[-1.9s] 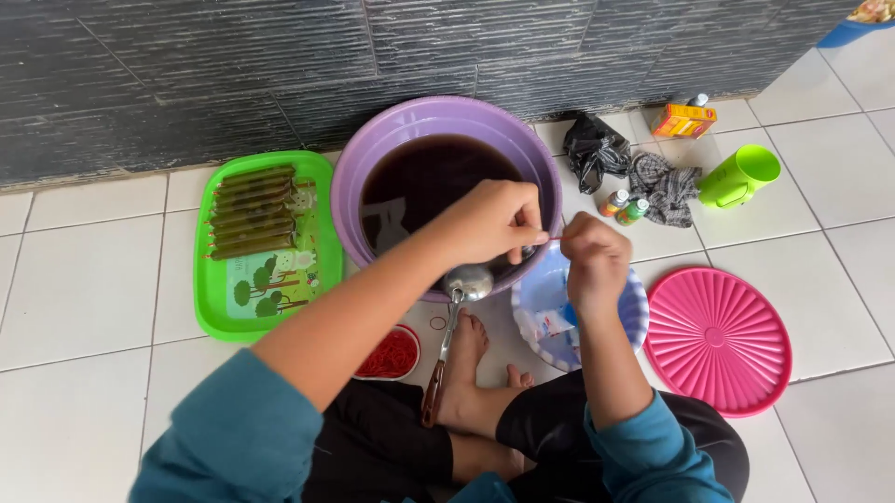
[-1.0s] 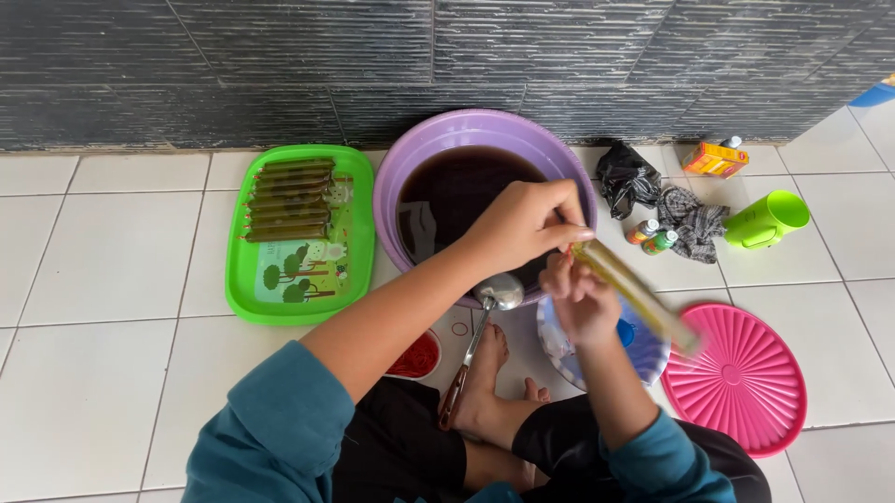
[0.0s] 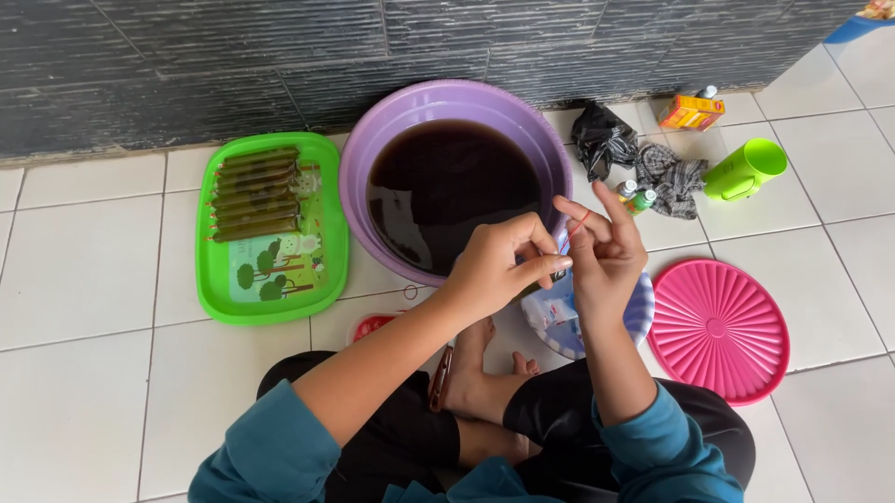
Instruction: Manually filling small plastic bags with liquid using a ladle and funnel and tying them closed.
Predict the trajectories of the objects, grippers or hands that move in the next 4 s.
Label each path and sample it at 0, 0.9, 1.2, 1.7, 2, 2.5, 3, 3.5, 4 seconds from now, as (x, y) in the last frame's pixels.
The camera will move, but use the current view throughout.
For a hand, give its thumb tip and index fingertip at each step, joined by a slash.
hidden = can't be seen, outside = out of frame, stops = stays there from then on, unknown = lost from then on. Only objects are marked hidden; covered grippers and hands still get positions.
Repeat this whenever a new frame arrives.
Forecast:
filled plastic tube bag of brown liquid: (548, 272) (497, 299) (473, 300) (476, 312) (466, 321) (434, 319) (439, 323) (422, 307) (406, 300)
red rubber band: (576, 228) (537, 247) (520, 248) (484, 282) (475, 289) (440, 285) (430, 292) (418, 280) (403, 288)
left hand: (564, 264)/(556, 257) (526, 244)/(514, 249) (505, 239)/(491, 248) (474, 266)/(464, 275) (464, 271)/(451, 286) (439, 271)/(440, 278) (419, 287)/(395, 303) (416, 264)/(419, 237) (408, 278)/(408, 264)
right hand: (572, 225)/(599, 184) (505, 259)/(554, 180) (491, 259)/(529, 186) (475, 288)/(487, 231) (465, 298)/(480, 258) (448, 292)/(445, 287) (442, 302)/(440, 303) (425, 292)/(428, 285) (405, 294)/(403, 295)

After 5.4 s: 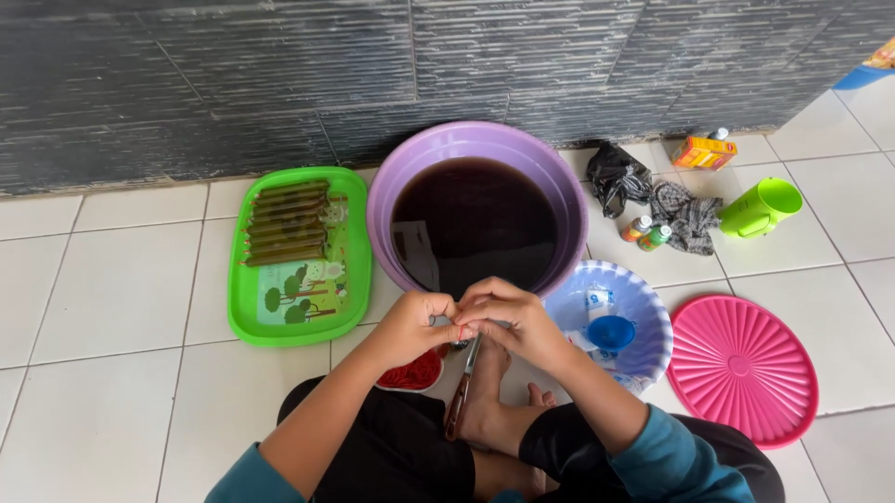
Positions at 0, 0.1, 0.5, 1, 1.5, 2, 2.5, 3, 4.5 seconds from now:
filled plastic tube bag of brown liquid: (460, 340) (462, 338) (478, 315) (488, 293) (507, 330) (499, 323) (464, 327) (449, 327) (459, 301)
red rubber band: (460, 330) (467, 326) (487, 287) (501, 277) (518, 277) (519, 271) (499, 287) (492, 281) (466, 281)
left hand: (475, 333)/(465, 333) (480, 330)/(471, 331) (491, 287)/(488, 291) (494, 268)/(492, 278) (516, 286)/(510, 294) (518, 296)/(504, 288) (504, 300)/(475, 289) (504, 300)/(506, 260) (457, 283)/(481, 266)
right hand: (466, 322)/(454, 322) (471, 317)/(461, 318) (503, 280)/(499, 279) (535, 277)/(526, 264) (510, 275)/(524, 237) (508, 278)/(527, 230) (498, 299)/(517, 225) (492, 292)/(534, 209) (467, 295)/(480, 275)

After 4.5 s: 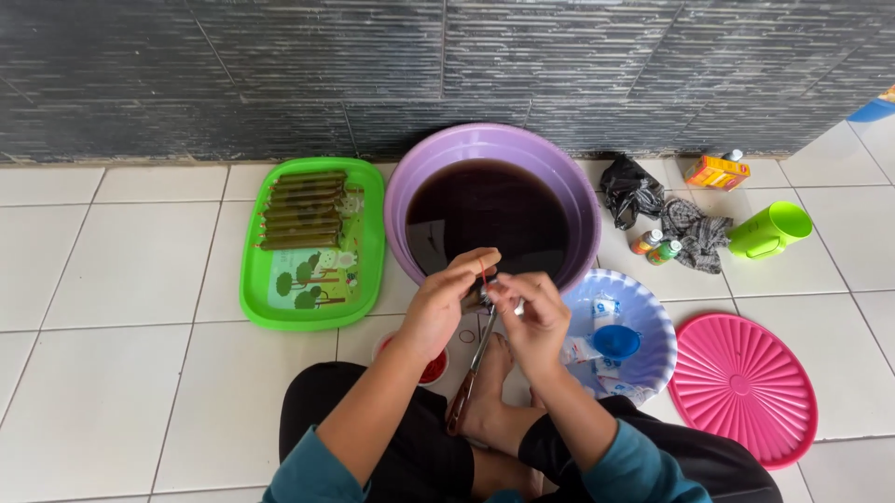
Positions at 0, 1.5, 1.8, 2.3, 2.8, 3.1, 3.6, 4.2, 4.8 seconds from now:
filled plastic tube bag of brown liquid: (475, 298) (468, 325) (471, 323) (469, 313) (473, 295) (462, 304) (493, 285) (521, 283) (485, 260)
red rubber band: (484, 278) (479, 296) (482, 284) (483, 286) (479, 262) (475, 264) (500, 246) (529, 244) (499, 244)
left hand: (476, 279)/(500, 265) (487, 315)/(483, 310) (493, 310)/(488, 301) (492, 300)/(485, 298) (486, 268)/(485, 269) (478, 266)/(477, 266) (498, 247)/(495, 251) (523, 253)/(515, 261) (512, 263)/(487, 244)
right hand: (484, 292)/(498, 273) (478, 300)/(481, 288) (487, 292)/(482, 282) (485, 298)/(481, 285) (481, 270)/(482, 260) (475, 268)/(482, 268) (515, 244)/(521, 254) (528, 241)/(532, 209) (495, 244)/(519, 189)

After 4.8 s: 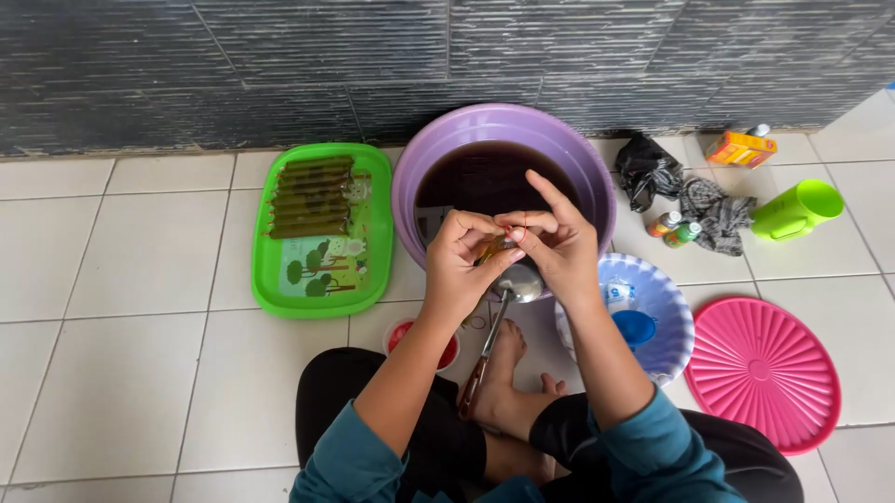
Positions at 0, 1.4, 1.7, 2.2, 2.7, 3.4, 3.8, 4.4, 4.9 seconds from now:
filled plastic tube bag of brown liquid: (492, 250) (305, 240) (327, 258) (342, 253) stops
empty clear plastic bag: hidden hidden hidden hidden hidden hidden (599, 327) (622, 294) (595, 280)
left hand: (521, 252)/(494, 232) (258, 237)/(263, 244) (293, 256)/(288, 266) (375, 257)/(363, 233) (397, 310)/(399, 296) (524, 339)/(539, 335) (594, 350)/(588, 319) (611, 319)/(592, 317) (537, 280)/(541, 274)
right hand: (503, 232)/(528, 173) (511, 309)/(511, 307) (515, 320)/(514, 319) (538, 313)/(541, 303) (580, 332)/(582, 315) (576, 319)/(576, 316) (597, 321)/(599, 321) (652, 269)/(645, 267) (658, 269)/(657, 266)

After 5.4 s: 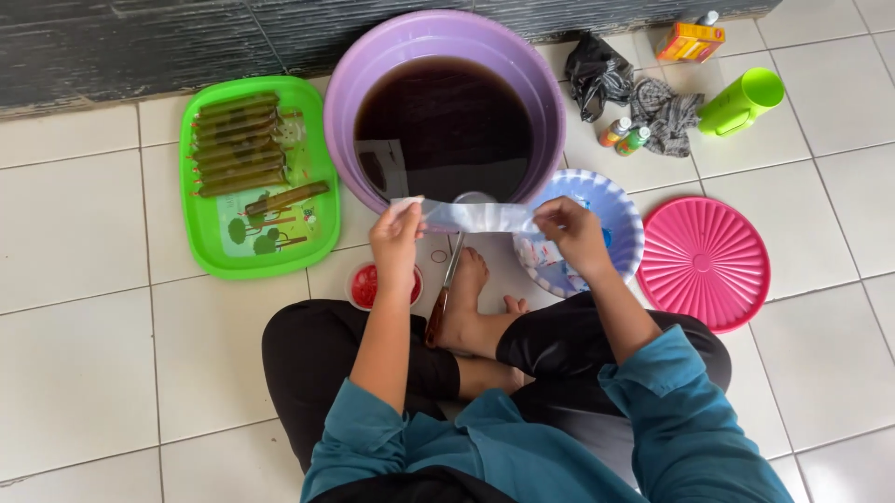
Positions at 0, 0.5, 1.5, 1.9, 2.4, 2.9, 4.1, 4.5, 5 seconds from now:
empty clear plastic bag: (475, 217) (427, 248) (318, 242) (314, 243) (326, 242) (340, 236) (345, 236) (344, 240) (404, 207)
blue plastic funnel: (588, 239) (588, 239) (588, 239) (588, 239) (588, 239) (588, 239) (588, 239) (614, 257) (581, 119)
left hand: (418, 204)/(416, 200) (409, 231)/(403, 227) (318, 246)/(317, 244) (315, 249)/(314, 246) (327, 248)/(327, 245) (339, 243)/(339, 240) (342, 242)/(343, 240) (346, 244)/(346, 241) (389, 176)/(396, 173)
right hand: (541, 217)/(539, 210) (460, 252)/(462, 246) (404, 302)/(394, 294) (395, 294)/(389, 292) (391, 288)/(384, 277) (400, 280)/(394, 277) (542, 244)/(548, 218) (574, 232)/(590, 218) (575, 146)/(587, 136)

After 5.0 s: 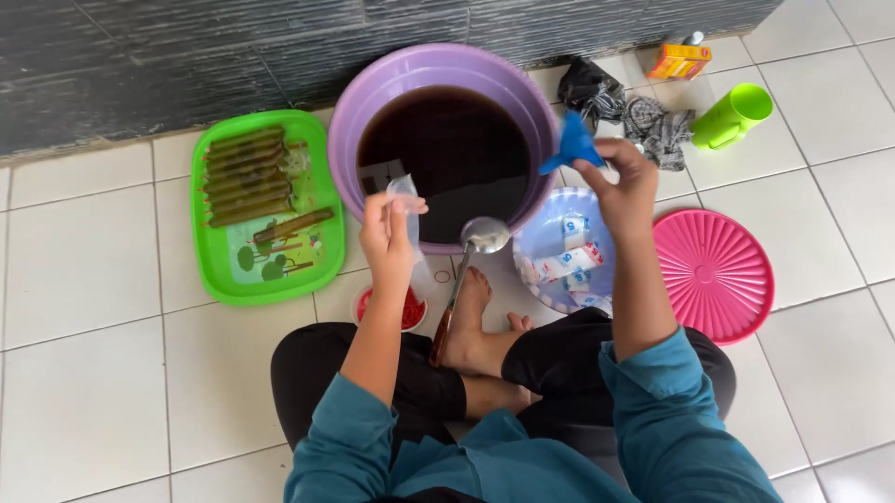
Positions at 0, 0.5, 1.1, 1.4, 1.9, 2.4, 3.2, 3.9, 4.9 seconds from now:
empty clear plastic bag: (411, 231) (437, 211) (451, 203) (458, 190) (440, 205) (434, 226) (391, 219) stops
blue plastic funnel: (575, 145) (466, 126) (436, 119) (461, 109) (455, 126) (441, 172) (377, 254) (369, 270) (373, 268)
metal ladle with brown handle: (457, 285) (457, 285) (457, 285) (457, 285) (457, 285) (457, 285) (467, 272) (475, 254) (497, 231)
left hand: (396, 201)/(403, 199) (419, 176)/(423, 175) (426, 172)/(436, 169) (433, 166)/(450, 161) (427, 168)/(441, 164) (434, 204)/(435, 193) (385, 270)/(380, 260) (380, 280)/(378, 273) (385, 282)/(382, 271)
right hand: (573, 166)/(584, 156) (495, 148)/(495, 140) (484, 129)/(483, 119) (488, 112)/(487, 101) (467, 125)/(464, 116) (441, 204)/(429, 205) (445, 316)/(452, 288) (473, 275)/(454, 265) (504, 244)/(511, 236)

